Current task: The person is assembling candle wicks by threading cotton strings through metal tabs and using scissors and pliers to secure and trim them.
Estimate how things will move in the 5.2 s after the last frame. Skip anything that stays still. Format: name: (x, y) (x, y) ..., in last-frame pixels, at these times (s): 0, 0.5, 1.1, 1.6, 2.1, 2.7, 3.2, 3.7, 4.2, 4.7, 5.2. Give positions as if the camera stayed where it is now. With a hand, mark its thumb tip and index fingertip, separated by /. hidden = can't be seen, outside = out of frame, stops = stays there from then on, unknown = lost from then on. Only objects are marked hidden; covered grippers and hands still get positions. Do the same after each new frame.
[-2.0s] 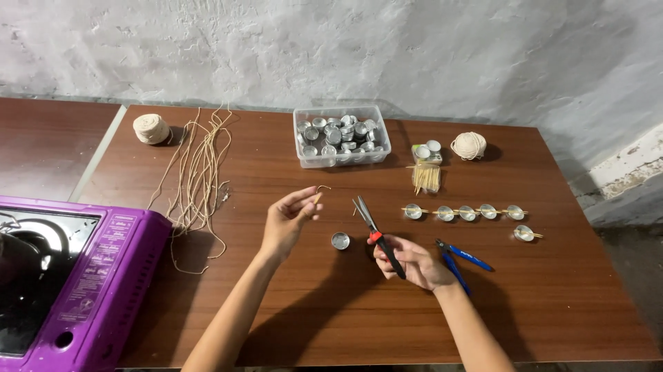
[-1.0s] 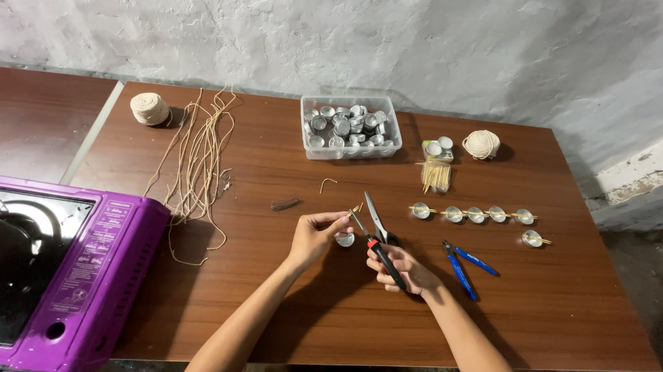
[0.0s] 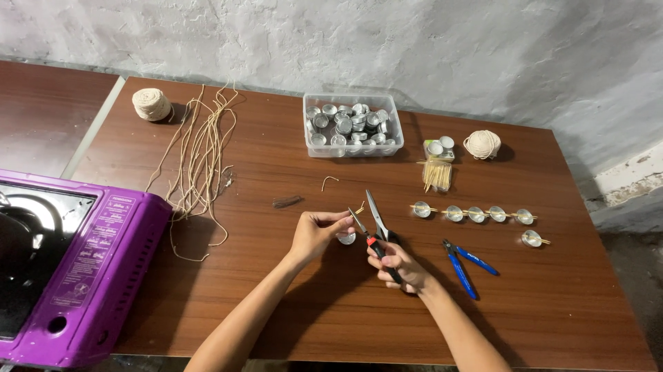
right hand: (379, 257)/(375, 255) (384, 266)/(376, 261) (371, 248)/(373, 248) (370, 251)/(366, 244) (372, 251)/(371, 254) (372, 251)/(371, 253) (369, 246)/(375, 248) (373, 246)/(380, 248) (372, 249)/(380, 249) (375, 246)/(381, 246) (369, 250)/(368, 253)

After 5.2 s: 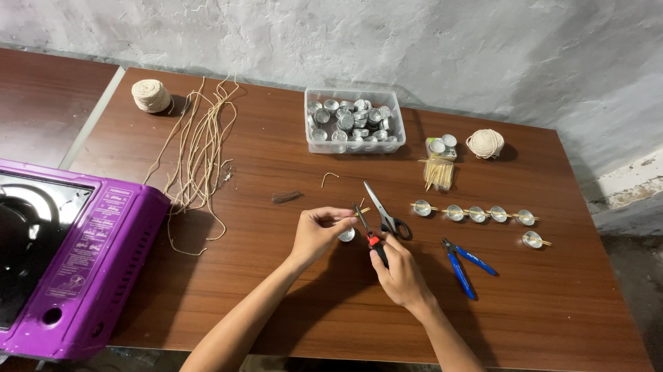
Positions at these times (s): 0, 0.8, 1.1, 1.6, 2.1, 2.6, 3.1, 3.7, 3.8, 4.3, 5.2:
red and black needle-nose pliers: (373, 240) (373, 239) (373, 240) (373, 241) (374, 241) (373, 241) (373, 241) (389, 232) (397, 228) (395, 230) (273, 246)
small wooden wick-holder stick: (359, 213) (359, 215) (359, 216) (360, 216) (360, 216) (359, 216) (359, 217) (352, 211) (343, 208) (313, 235) (310, 239)
left hand: (358, 221)/(352, 209) (356, 223)/(352, 211) (356, 224)/(353, 212) (357, 225)/(353, 213) (356, 225)/(353, 214) (356, 225)/(353, 213) (357, 226)/(354, 214) (351, 219)/(346, 208) (340, 216)/(340, 206) (311, 243)/(305, 236) (265, 261)/(262, 250)
right hand: (370, 248)/(368, 251) (370, 248)/(376, 248) (370, 247)/(376, 249) (371, 250)/(378, 251) (372, 251)/(378, 252) (371, 250)/(380, 248) (370, 250)/(379, 247) (385, 244)/(387, 260) (395, 238)/(396, 260) (405, 238)/(401, 259) (312, 262)/(316, 265)

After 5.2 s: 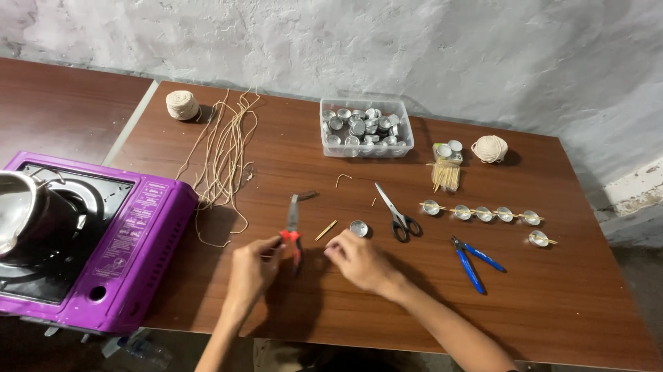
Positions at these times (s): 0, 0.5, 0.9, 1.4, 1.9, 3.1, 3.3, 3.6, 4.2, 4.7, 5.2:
red and black needle-nose pliers: (291, 236) (266, 238) stops
small wooden wick-holder stick: (326, 229) (326, 229) (331, 224) (346, 200) (377, 207) (385, 212) (384, 212) (387, 213) (386, 212) (398, 215) (399, 216)
short straight cotton wick: (373, 202) (373, 202) (374, 203) (394, 208) (384, 216) hidden hidden hidden hidden hidden hidden
left hand: (285, 247)/(282, 237) (264, 248)/(255, 245) (328, 233)/(322, 219) (345, 207)/(346, 202) (377, 201)/(373, 196) (378, 205)/(375, 203) (376, 204)/(374, 203) (377, 204)/(376, 204) (377, 203)/(377, 206) (381, 205)/(379, 212) (380, 210)/(376, 205)
right hand: (328, 248)/(331, 252) (390, 208)/(385, 200) (376, 203)/(378, 198) (395, 209)/(393, 205) (385, 216)/(385, 211) (394, 214)/(392, 214) (392, 213)/(391, 214) (394, 214)/(393, 216) (394, 213)/(391, 216) (397, 215)/(395, 217) (400, 216)/(400, 217)

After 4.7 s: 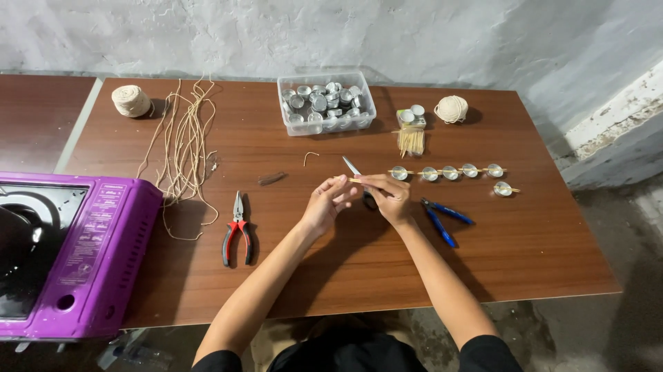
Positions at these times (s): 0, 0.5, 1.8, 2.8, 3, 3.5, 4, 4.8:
left hand: (346, 176)/(346, 183) (346, 180)/(343, 177) (345, 181)/(334, 180) (345, 181)/(329, 183) (345, 181)/(328, 183) (345, 178)/(327, 181) (345, 179)/(328, 179) (346, 182)/(339, 178)

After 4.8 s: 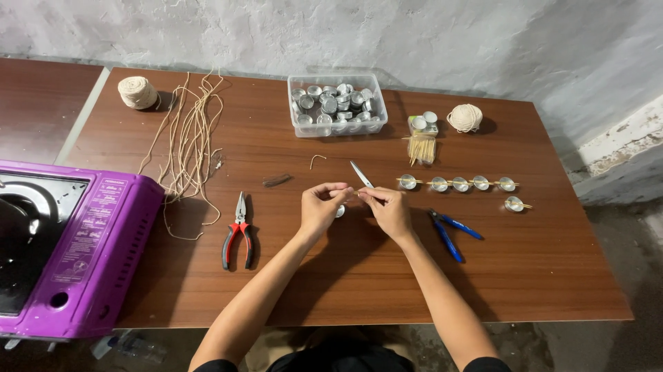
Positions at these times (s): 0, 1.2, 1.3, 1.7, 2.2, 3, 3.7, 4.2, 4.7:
small wooden wick-holder stick: (359, 192) (359, 191) (359, 188) (362, 192) (362, 192) (339, 202) stops
left hand: (354, 191)/(347, 186) (352, 187)/(348, 184) (351, 187)/(346, 183) (353, 186)/(348, 182) (354, 185)/(347, 182) (326, 203)/(328, 199) (326, 208)/(327, 204) stops
right hand: (359, 193)/(357, 190) (359, 195)/(354, 191) (358, 195)/(359, 180) (355, 192)/(356, 185) (356, 193)/(357, 181) (346, 203)/(343, 201) (347, 210)/(343, 212) stops

